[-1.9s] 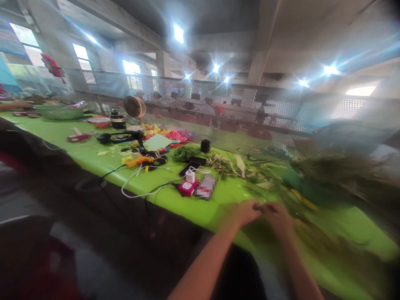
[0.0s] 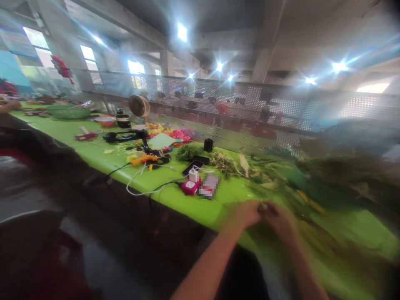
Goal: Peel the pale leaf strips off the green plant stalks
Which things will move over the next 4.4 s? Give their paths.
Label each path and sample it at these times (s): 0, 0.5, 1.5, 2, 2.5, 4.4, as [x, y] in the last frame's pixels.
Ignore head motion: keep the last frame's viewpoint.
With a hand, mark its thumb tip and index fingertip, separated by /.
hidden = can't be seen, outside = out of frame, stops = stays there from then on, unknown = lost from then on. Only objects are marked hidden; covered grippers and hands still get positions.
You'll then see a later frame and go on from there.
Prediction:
small green stalk with pale leaf strips: [264, 207] [261, 207] [248, 194] [248, 191] [248, 191] [264, 204]
left hand: [261, 215]/[263, 215] [265, 216]/[268, 214] [256, 191]/[254, 193] [253, 188]/[250, 192] [252, 190]/[251, 194] [269, 208]/[271, 208]

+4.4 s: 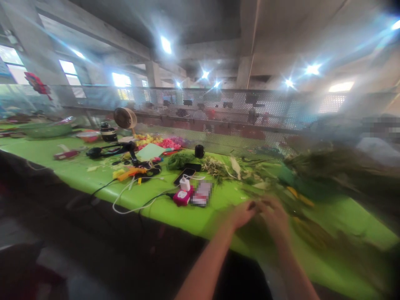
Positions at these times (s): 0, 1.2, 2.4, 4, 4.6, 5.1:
small green stalk with pale leaf strips: [256, 205] [250, 200] [258, 209] [248, 202] [254, 205] [256, 206]
left hand: [261, 209]/[263, 208] [249, 197]/[252, 199] [260, 209]/[260, 208] [248, 196]/[248, 197] [255, 202]/[255, 201] [257, 205]/[256, 207]
right hand: [259, 202]/[259, 203] [253, 203]/[253, 206] [263, 201]/[263, 206] [253, 205]/[250, 206] [255, 205]/[256, 207] [259, 204]/[260, 208]

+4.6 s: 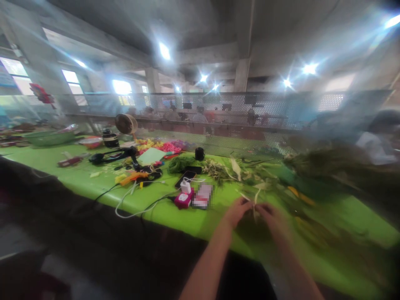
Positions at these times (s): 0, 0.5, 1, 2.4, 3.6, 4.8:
left hand: [255, 202]/[256, 202] [258, 206]/[257, 208] [254, 200]/[253, 201] [258, 205]/[257, 202] [260, 209]/[261, 212] [257, 208]/[256, 209]
right hand: [255, 206]/[256, 208] [260, 204]/[260, 208] [260, 202]/[263, 203] [257, 205]/[256, 207] [261, 203]/[265, 212] [262, 203]/[261, 206]

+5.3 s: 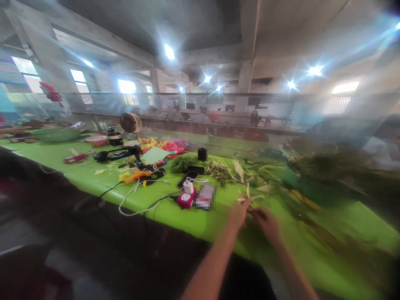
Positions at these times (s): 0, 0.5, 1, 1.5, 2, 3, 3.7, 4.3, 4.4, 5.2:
small green stalk with pale leaf strips: [249, 206] [256, 205] [259, 207] [255, 207] [263, 209] [255, 203] [255, 203] [262, 209] [261, 207] [258, 207]
left hand: [250, 200]/[250, 204] [260, 209]/[257, 212] [259, 205]/[259, 208] [255, 201]/[253, 205] [264, 208]/[263, 211] [256, 203]/[255, 205] [253, 203]/[252, 207] [265, 212]/[262, 214] [263, 209]/[261, 212] [262, 211]/[258, 215]
right hand: [252, 211]/[252, 213] [254, 211]/[253, 208] [262, 208]/[263, 207] [257, 211]/[254, 207] [266, 207]/[267, 208] [259, 208]/[258, 206] [260, 210]/[258, 210] [265, 207]/[265, 208] [267, 207]/[266, 207] [260, 209]/[259, 209]

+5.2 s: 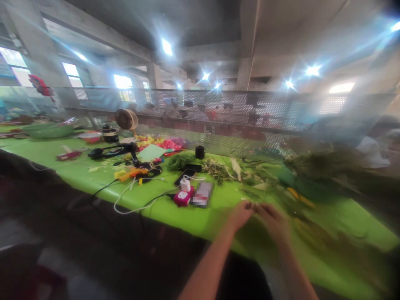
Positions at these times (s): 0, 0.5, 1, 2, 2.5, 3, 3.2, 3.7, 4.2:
small green stalk with pale leaf strips: [254, 205] [253, 205] [253, 201] [250, 194] [250, 196] stops
left hand: [259, 209]/[255, 212] [257, 210]/[253, 212] [260, 204]/[256, 206] [256, 201]/[254, 202] [252, 204]/[249, 204] [250, 207]/[248, 206] [250, 206]/[248, 205] [250, 207]/[247, 206] [250, 203]/[249, 203]
right hand: [257, 207]/[256, 207] [255, 205]/[257, 207] [255, 199]/[258, 202] [253, 193]/[257, 195] [252, 194]/[255, 198] unknown

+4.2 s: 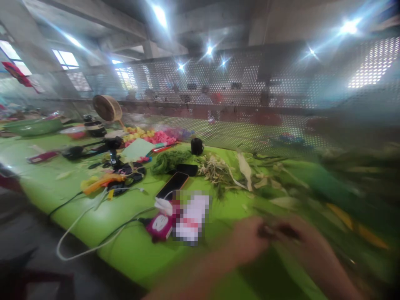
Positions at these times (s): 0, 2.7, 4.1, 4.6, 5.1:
left hand: [268, 239]/[267, 239] [273, 240]/[271, 239] [273, 240]/[276, 242] unknown

